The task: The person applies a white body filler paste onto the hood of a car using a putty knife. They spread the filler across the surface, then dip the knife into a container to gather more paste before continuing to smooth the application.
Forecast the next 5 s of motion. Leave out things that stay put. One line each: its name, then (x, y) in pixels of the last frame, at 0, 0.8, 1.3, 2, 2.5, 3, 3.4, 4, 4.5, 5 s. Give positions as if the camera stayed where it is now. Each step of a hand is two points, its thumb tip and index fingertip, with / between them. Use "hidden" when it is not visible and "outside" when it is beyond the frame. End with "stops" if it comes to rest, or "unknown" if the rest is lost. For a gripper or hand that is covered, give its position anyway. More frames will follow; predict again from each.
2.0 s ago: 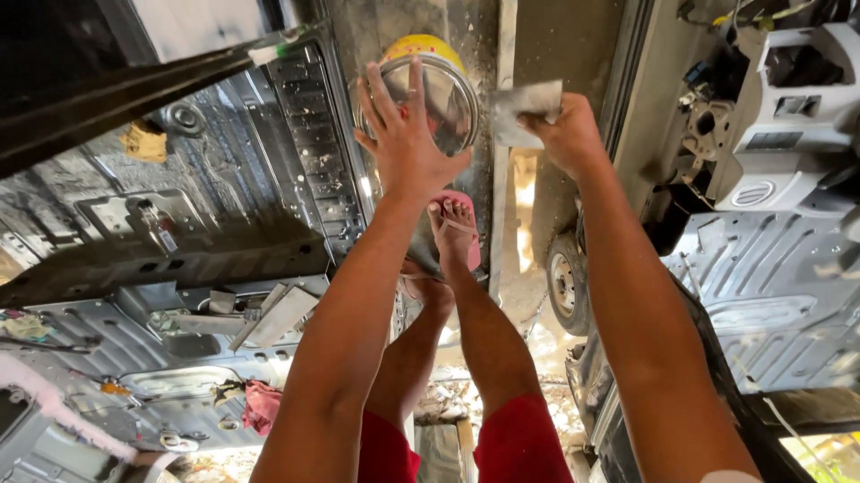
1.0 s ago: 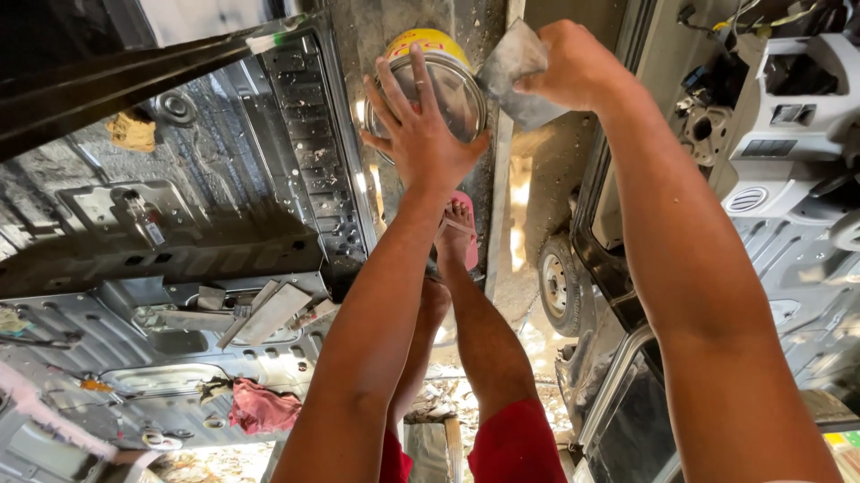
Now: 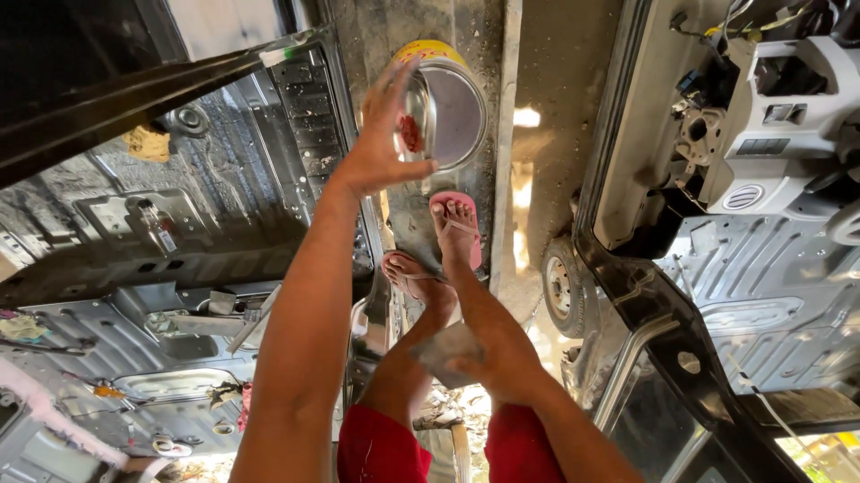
round metal can lid: (413, 121) (407, 134) outside outside stops
square metal putty spreader: (450, 356) (441, 350) (469, 324) (521, 226) (449, 280) (438, 287) (445, 303) (433, 303) (542, 241) (515, 193)
square metal putty spreader: hidden hidden hidden hidden (417, 294) (410, 288) (417, 313) (404, 307) (349, 278) (312, 251)
left hand: (444, 163)/(411, 57) (433, 172)/(409, 60) outside (489, 179)/(482, 159) (407, 291)/(423, 288) (387, 280)/(396, 291) (396, 303)/(406, 316) (375, 291)/(391, 289) (287, 284)/(306, 281) (301, 256)/(287, 247)
right hand: (446, 359)/(458, 250) (445, 353)/(447, 348) (474, 336)/(468, 328) (524, 223)/(567, 175) (467, 279)/(487, 240) (481, 265)/(482, 241) (452, 275)/(466, 217) (453, 280)/(466, 214) (560, 247)/(574, 211) (510, 215)/(522, 187)

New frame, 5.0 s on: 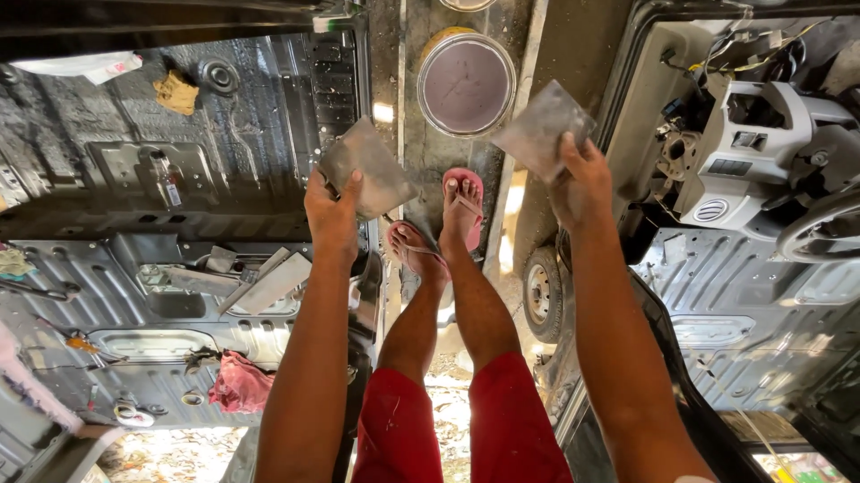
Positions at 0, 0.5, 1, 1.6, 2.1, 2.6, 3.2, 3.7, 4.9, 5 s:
square metal putty spreader: (544, 131) (477, 97) (454, 87) (521, 171) (493, 144) (463, 87) (476, 112) (589, 255) hidden hidden
square metal putty spreader: (365, 169) (356, 191) (358, 147) (461, 105) (445, 156) (374, 141) (363, 114) (487, 139) hidden hidden
left hand: (358, 169)/(343, 164) (355, 192)/(338, 179) (355, 143)/(356, 153) (442, 103)/(453, 89) (418, 134)/(438, 113) (344, 144)/(361, 134) (348, 121)/(363, 123) (466, 136)/(486, 120) unknown
right hand: (539, 148)/(549, 129) (485, 110)/(483, 95) (474, 104)/(462, 88) (554, 186)/(535, 173) (515, 168)/(496, 153) (472, 101)/(469, 91) (490, 122)/(486, 107) (630, 285)/(612, 271) unknown

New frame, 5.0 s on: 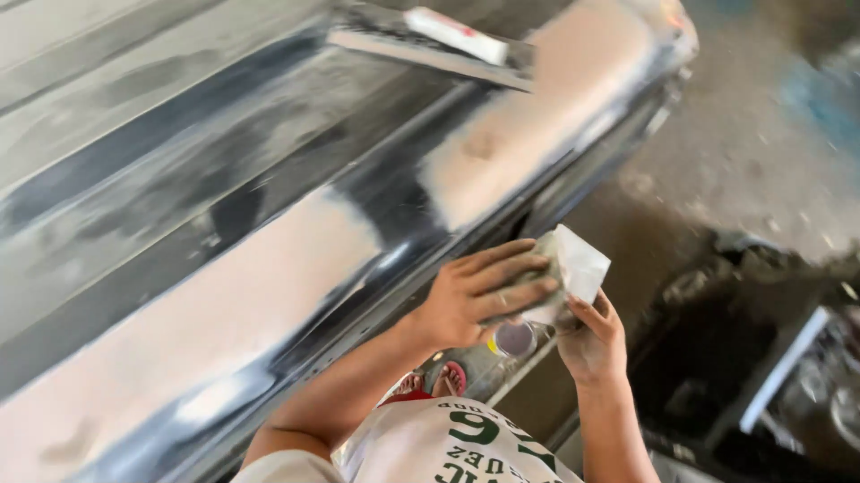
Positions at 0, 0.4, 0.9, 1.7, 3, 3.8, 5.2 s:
square metal putty spreader: (548, 284) (509, 272) (419, 337) (362, 299) (409, 266) (441, 161) (220, 280)
square metal putty spreader: (575, 264) (504, 244) (366, 324) (363, 364) (340, 316) (425, 249) (315, 319)
white and red hardener tube: (457, 35) (457, 35) (457, 35) (457, 35) (457, 35) (457, 35) (378, 193)
left hand: (513, 325)/(554, 288) (497, 319)/(494, 288) (351, 322)/(363, 280) (337, 331)/(355, 315) (283, 322)/(299, 276) (385, 237)/(404, 211) (264, 321)/(282, 317)
right hand: (567, 293)/(571, 272) (530, 271)/(520, 234) (443, 363)/(429, 349) (363, 313)/(339, 267) (434, 278)/(421, 275) (453, 164)/(443, 154) (384, 217)/(361, 190)

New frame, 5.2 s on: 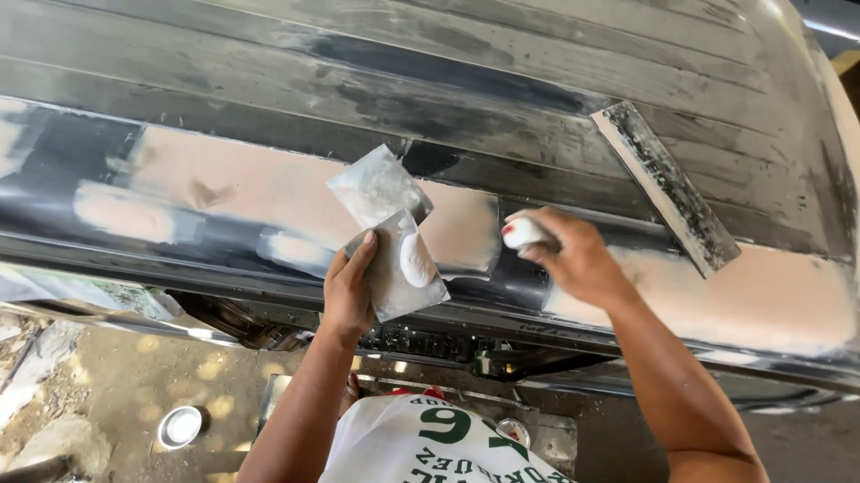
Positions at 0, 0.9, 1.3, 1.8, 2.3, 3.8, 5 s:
square metal putty spreader: (378, 186) (383, 163) (386, 164) (304, 164) (356, 139) (410, 156) (459, 157)
square metal putty spreader: (400, 268) (389, 251) (392, 252) (332, 239) (379, 226) (414, 235) (461, 235)
white and red hardener tube: (533, 233) (491, 269) (499, 270) (636, 203) (532, 213) (528, 249) (569, 256)
left hand: (374, 237)/(382, 246) (374, 206)/(388, 215) (378, 212)/(395, 220) (302, 204)/(305, 215) (353, 187)/(357, 199) (405, 186)/(418, 202) (454, 191)/(463, 208)
right hand: (520, 252)/(520, 220) (452, 272)/(450, 267) (457, 273)/(456, 269) (623, 185)/(630, 178) (509, 218)/(508, 204) (473, 259)/(480, 253) (516, 261)/(517, 254)

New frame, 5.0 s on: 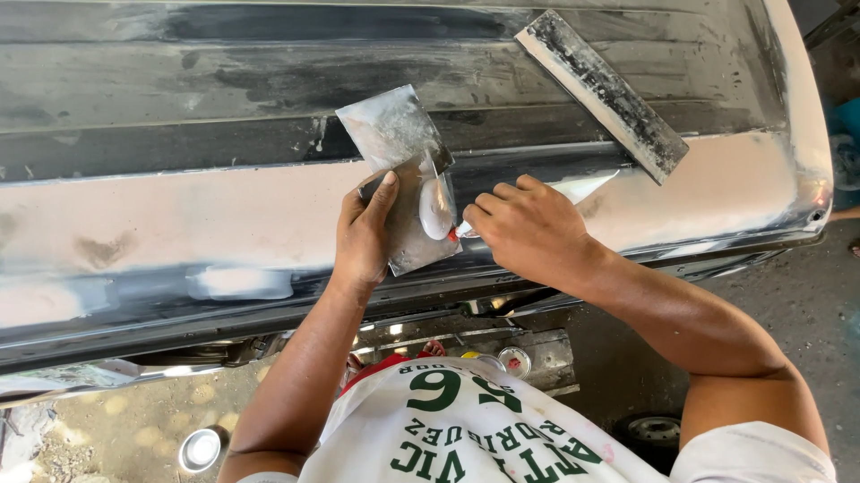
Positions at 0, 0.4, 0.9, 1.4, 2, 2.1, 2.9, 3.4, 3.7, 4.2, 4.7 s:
square metal putty spreader: (391, 129) (367, 126) (301, 210) (473, 199) (474, 216) (457, 218) (422, 237) (390, 247) (414, 252) (442, 228) (433, 264)
square metal putty spreader: (418, 215) (403, 216) (338, 293) (471, 282) (395, 224) (391, 229) (365, 232) (350, 223) (369, 259) (384, 235) (370, 280)
white and red hardener tube: (535, 205) (583, 171) (669, 74) stops
left hand: (396, 170)/(412, 185) (363, 176)/(360, 182) (292, 271)/(295, 267) (453, 248)/(467, 247) (346, 253)/(347, 196) (367, 267)/(349, 208) (329, 269)/(322, 206) (330, 262)/(325, 195) (304, 241)/(346, 199) (373, 294)/(354, 213) (306, 271)/(357, 235)
right hand: (482, 226)/(482, 217) (545, 163)/(549, 148) (652, 39)/(646, 41) (506, 199)/(480, 187) (495, 212)/(486, 198) (474, 209)/(463, 197) (430, 254)/(414, 220) (408, 265)/(367, 250) (439, 278)/(410, 263) (452, 212)/(444, 218) (437, 279)/(405, 252)

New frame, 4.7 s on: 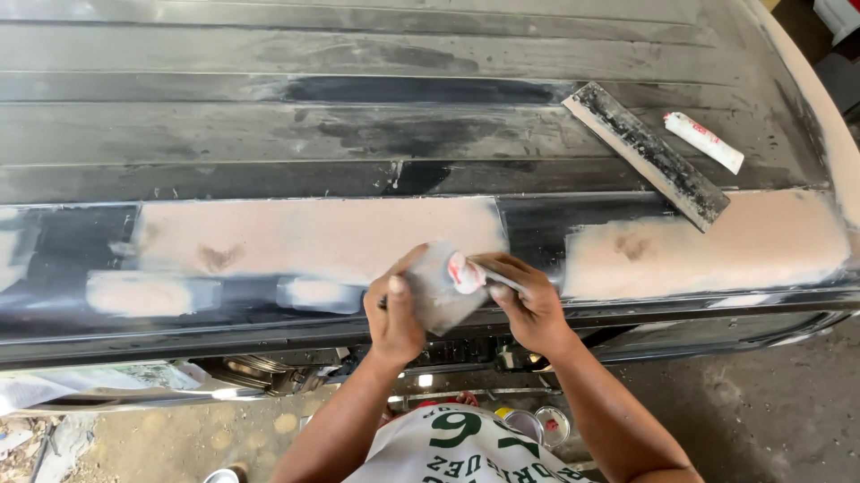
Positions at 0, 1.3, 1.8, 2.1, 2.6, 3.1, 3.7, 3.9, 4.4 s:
square metal putty spreader: (497, 276) (496, 276) (493, 259) (476, 285) (480, 265) (490, 252) (518, 249) (523, 248) (486, 284)
square metal putty spreader: (442, 287) (425, 268) (458, 289) (440, 297) (436, 249) (428, 265) (425, 274) (443, 280) (443, 281)
left hand: (391, 274)/(432, 249) (363, 243)/(418, 240) (458, 313)/(465, 265) (387, 284)/(419, 248) (404, 281)/(396, 227) (384, 257)/(407, 220) (361, 244)/(397, 226) (394, 250)/(429, 234) (393, 257)/(425, 238)
right hand: (501, 288)/(472, 266) (507, 288)/(486, 268) (507, 258)/(497, 247) (497, 325)/(466, 312) (482, 284)/(464, 253) (506, 275)/(479, 275) (531, 260)/(515, 242) (544, 259)/(536, 235) (489, 312)/(476, 277)

